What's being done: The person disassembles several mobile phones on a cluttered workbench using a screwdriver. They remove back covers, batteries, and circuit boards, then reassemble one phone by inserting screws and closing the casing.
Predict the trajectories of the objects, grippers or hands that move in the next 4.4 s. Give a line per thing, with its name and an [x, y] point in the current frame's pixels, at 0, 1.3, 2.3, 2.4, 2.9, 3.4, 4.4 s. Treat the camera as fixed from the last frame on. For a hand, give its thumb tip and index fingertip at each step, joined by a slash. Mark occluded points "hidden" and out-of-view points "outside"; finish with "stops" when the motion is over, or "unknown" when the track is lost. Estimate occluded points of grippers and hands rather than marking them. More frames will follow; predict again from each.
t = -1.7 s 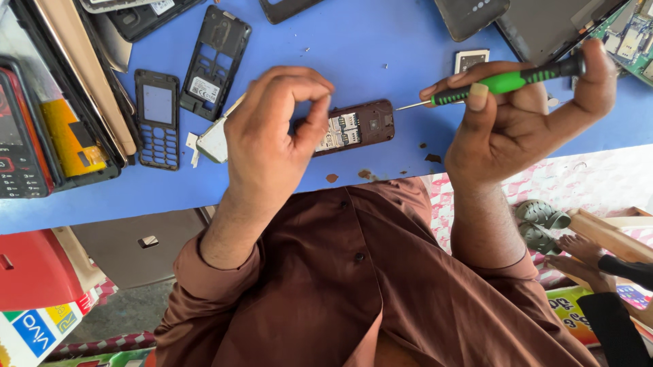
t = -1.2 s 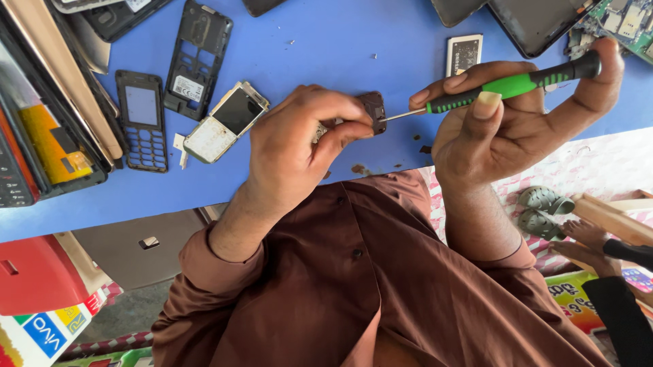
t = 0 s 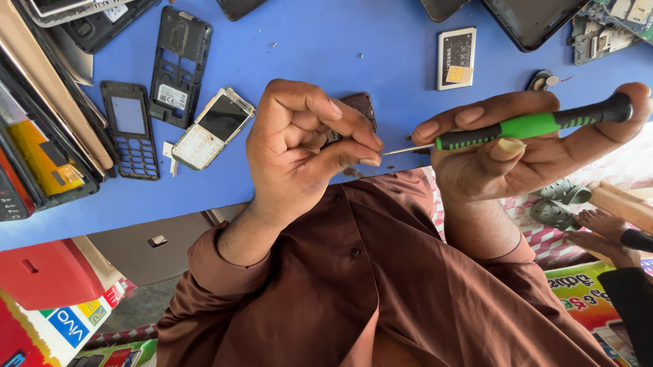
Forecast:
green and black screwdriver: [520, 127] [521, 137] [448, 106] [442, 106] [435, 103] [429, 107] [410, 121]
maroon phone body: [339, 119] [339, 119] [326, 140] [327, 140] [329, 137] [329, 136] [324, 138]
left hand: [368, 140]/[328, 114] [385, 131]/[350, 104] [386, 157]/[385, 79] [382, 154]/[385, 77] [377, 141]/[381, 82] [377, 139]/[377, 80] [378, 145]/[370, 68]
right hand: [517, 137]/[619, 93] [493, 142]/[505, 112] [426, 90]/[524, 102] [418, 88]/[518, 93] [409, 92]/[506, 94] [404, 99]/[493, 105] [388, 104]/[467, 116]

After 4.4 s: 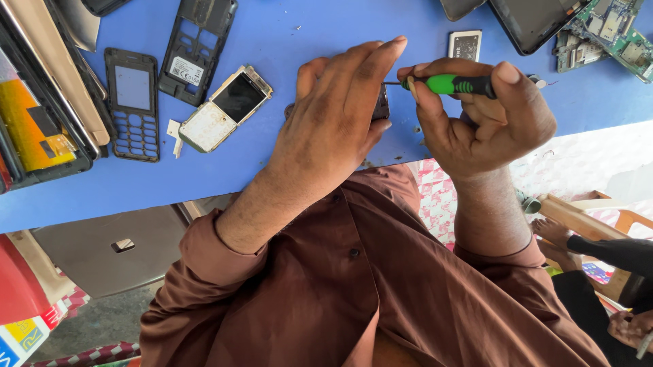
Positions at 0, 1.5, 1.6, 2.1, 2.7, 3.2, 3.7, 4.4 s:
green and black screwdriver: [442, 85] [425, 66] [427, 70] [422, 62] [419, 67] [415, 66] [426, 56] [431, 54]
left hand: [389, 128]/[397, 44] [364, 132]/[364, 98] [364, 133]/[365, 99] [365, 134]/[365, 100] [366, 134]/[365, 100] [366, 133]/[366, 99] [365, 132]/[365, 95] [366, 128]/[363, 95]
right hand: [411, 78]/[511, 64] [397, 73]/[472, 28] [396, 75]/[473, 35] [374, 91]/[444, 19] [384, 81]/[446, 31] [375, 83]/[431, 22] [378, 75]/[456, 5] [381, 88]/[457, 0]

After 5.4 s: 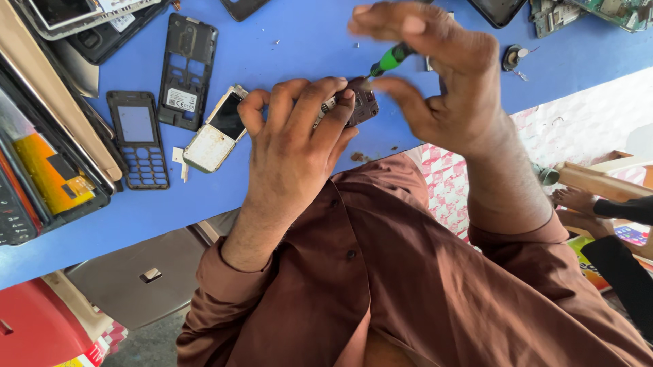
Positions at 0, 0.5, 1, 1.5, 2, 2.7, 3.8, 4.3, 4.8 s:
green and black screwdriver: [391, 59] [386, 77] [386, 68] [387, 66] [383, 72] [385, 78] [497, 45] [432, 25] [434, 25]
left hand: [354, 132]/[347, 99] [350, 131]/[343, 104] [351, 128]/[344, 107] [352, 132]/[347, 107] [353, 129]/[347, 105] [351, 132]/[341, 102] [350, 129]/[341, 93] [348, 129]/[339, 94] [343, 121]/[323, 89]
right hand: [361, 93]/[403, 23] [364, 85]/[397, 51] [366, 80]/[387, 27] [367, 80]/[382, 29] [366, 74]/[381, 44] [370, 62]/[384, 48] [455, 45]/[615, 28] [399, 26]/outside [402, 25]/outside

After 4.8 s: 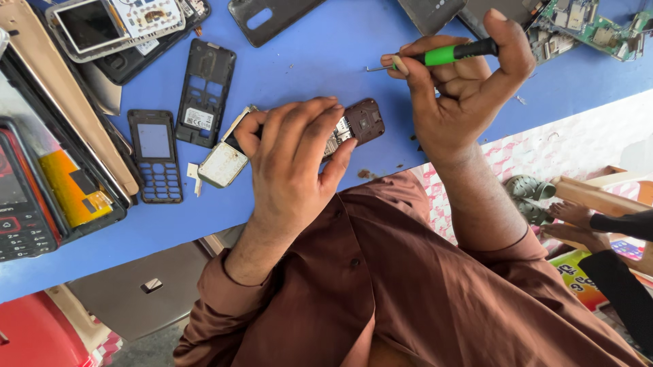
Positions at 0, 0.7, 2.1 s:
green and black screwdriver: [439, 56] [446, 51] [420, 95]
left hand: [353, 139]/[336, 110] [330, 102]/[337, 85] [282, 119]/[269, 123]
right hand: [409, 54]/[490, 21] [415, 49]/[492, 26] [393, 99]/[473, 47]

